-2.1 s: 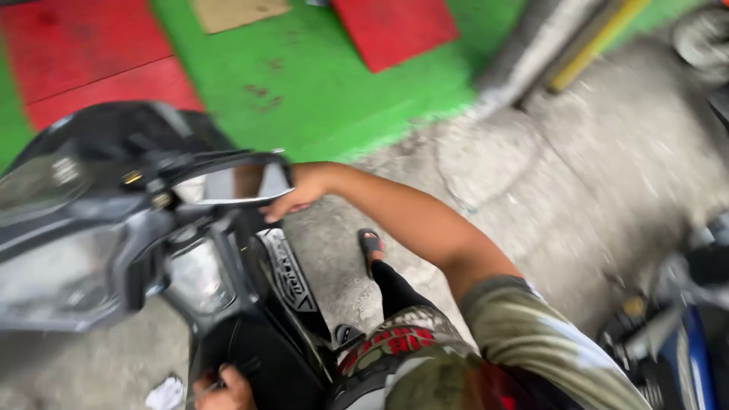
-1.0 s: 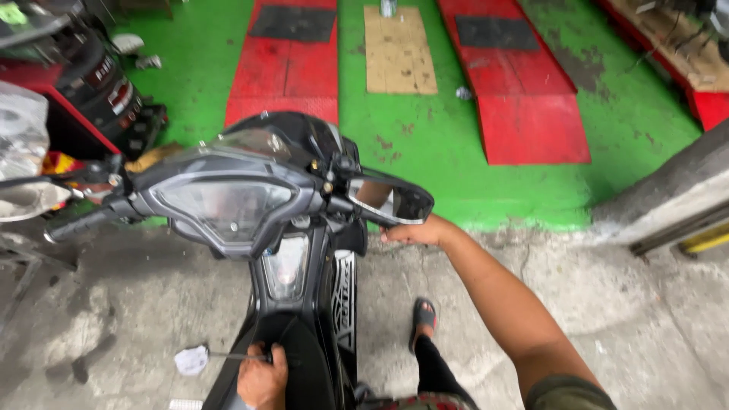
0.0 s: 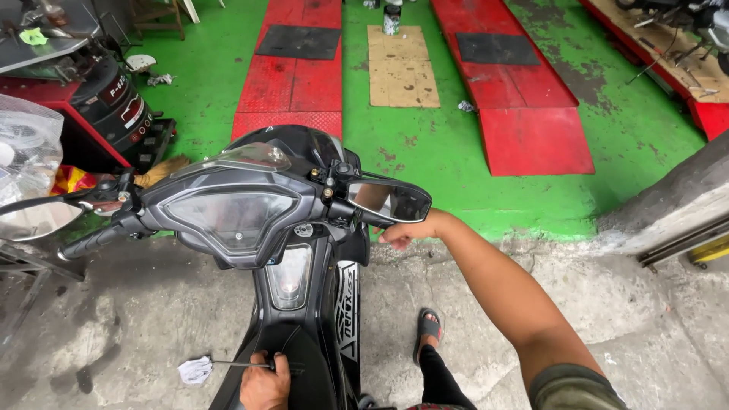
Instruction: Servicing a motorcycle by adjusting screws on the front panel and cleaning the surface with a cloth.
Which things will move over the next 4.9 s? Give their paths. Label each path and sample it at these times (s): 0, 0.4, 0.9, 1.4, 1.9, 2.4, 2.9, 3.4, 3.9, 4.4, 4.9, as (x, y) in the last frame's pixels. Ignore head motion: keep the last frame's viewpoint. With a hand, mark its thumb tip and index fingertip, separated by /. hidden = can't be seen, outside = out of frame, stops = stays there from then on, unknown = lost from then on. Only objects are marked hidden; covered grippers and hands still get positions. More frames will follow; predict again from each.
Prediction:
right hand: (382, 239)/(385, 229) (388, 236)/(396, 230) (387, 245)/(381, 243) (381, 239)/(376, 210) (385, 239)/(395, 206) (394, 238)/(403, 229) (387, 248)/(384, 242) (388, 242)/(384, 215) (385, 246)/(394, 218) (390, 249)/(399, 234) (387, 248)/(385, 243)

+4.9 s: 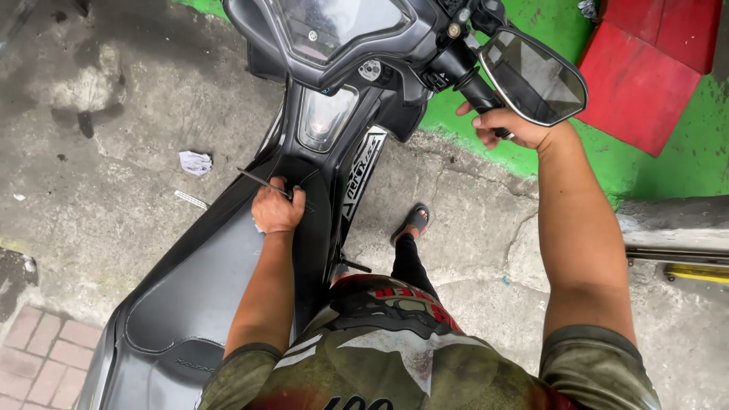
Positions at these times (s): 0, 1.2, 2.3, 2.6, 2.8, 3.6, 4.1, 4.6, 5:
black throttle grip: (483, 99) (488, 106) (493, 103) (496, 103) (498, 102) (499, 105) (496, 105) (502, 99) (492, 92)
right hand: (474, 124)/(472, 117) (477, 121)/(465, 111) (477, 124)/(504, 99) (481, 122)/(507, 103) (479, 119)/(507, 110) (484, 127)/(497, 104) (470, 113)/(459, 108) (467, 105)/(479, 95) (466, 104)/(494, 87)

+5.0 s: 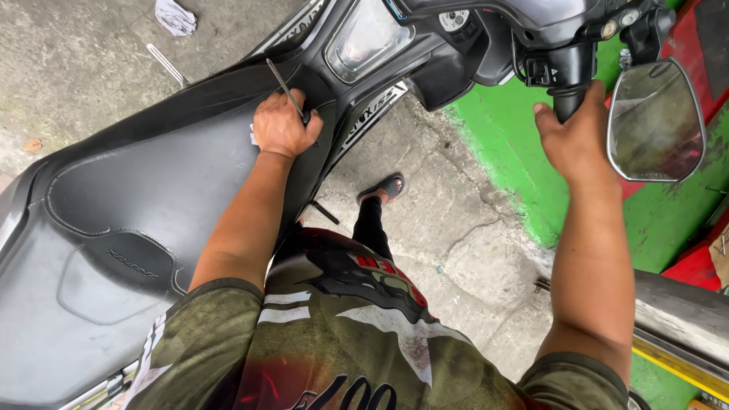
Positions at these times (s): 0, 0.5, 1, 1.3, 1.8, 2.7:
black-handled screwdriver: (290, 96) (291, 98) (290, 103) (399, 198) (518, 252) (648, 139)
small white cloth: (253, 134) (253, 136) (258, 143) (342, 163) (496, 199) (574, 170)
black throttle grip: (568, 106) (567, 108) (568, 124) (568, 124) hidden hidden
left hand: (313, 114)/(299, 111) (312, 114)/(297, 111) (322, 121)/(310, 113) (424, 209)/(423, 206) (530, 175)/(510, 173) (590, 128)/(574, 117)
right hand: (544, 107)/(581, 103) (534, 112)/(561, 106) (425, 225)/(445, 208) (422, 232)/(426, 211) (513, 262)/(504, 254) (668, 170)/(664, 144)

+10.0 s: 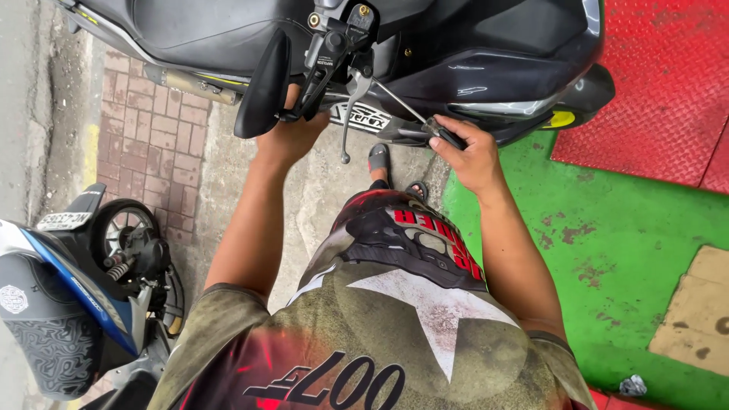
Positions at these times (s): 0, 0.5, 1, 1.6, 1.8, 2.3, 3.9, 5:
black-handled screwdriver: (421, 120) (412, 110) (411, 107) (413, 109) (412, 109) (405, 108) (403, 114) (400, 113)
small white cloth: hidden (258, 139) (259, 135) (316, 138) (318, 133) hidden hidden hidden
black throttle grip: (310, 97) (311, 92) (308, 101) (303, 112) stops
left hand: (336, 123)/(315, 101) (320, 102)/(301, 83) (319, 90)/(301, 71) (332, 68)/(307, 27) (330, 72)/(313, 30) (352, 33)/(373, 3) unknown
right hand: (430, 142)/(436, 118) (424, 135)/(429, 109) (423, 128)/(428, 104) (427, 127)/(430, 106) (428, 127)/(430, 107) (423, 125)/(421, 104) (402, 140)/(412, 113) (406, 137)/(414, 112)

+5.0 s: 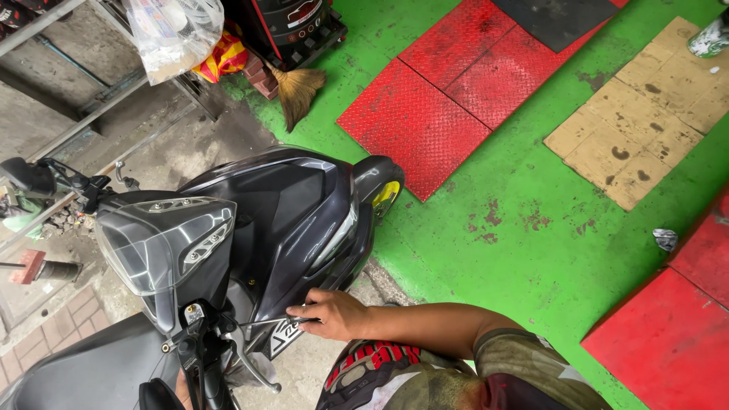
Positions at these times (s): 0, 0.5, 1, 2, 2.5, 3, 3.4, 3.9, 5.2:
black-handled screwdriver: (282, 320) (283, 319) (283, 317) (287, 312) (286, 306) (282, 301) (286, 302) (287, 299) (279, 311)
right hand: (302, 326)/(289, 309) (300, 329)/(289, 311) (302, 322)/(287, 307) (305, 313)/(297, 303) (306, 311)/(298, 296) (299, 304)/(291, 295) (294, 297)/(294, 298) (302, 304)/(295, 288) (292, 314)/(279, 302)

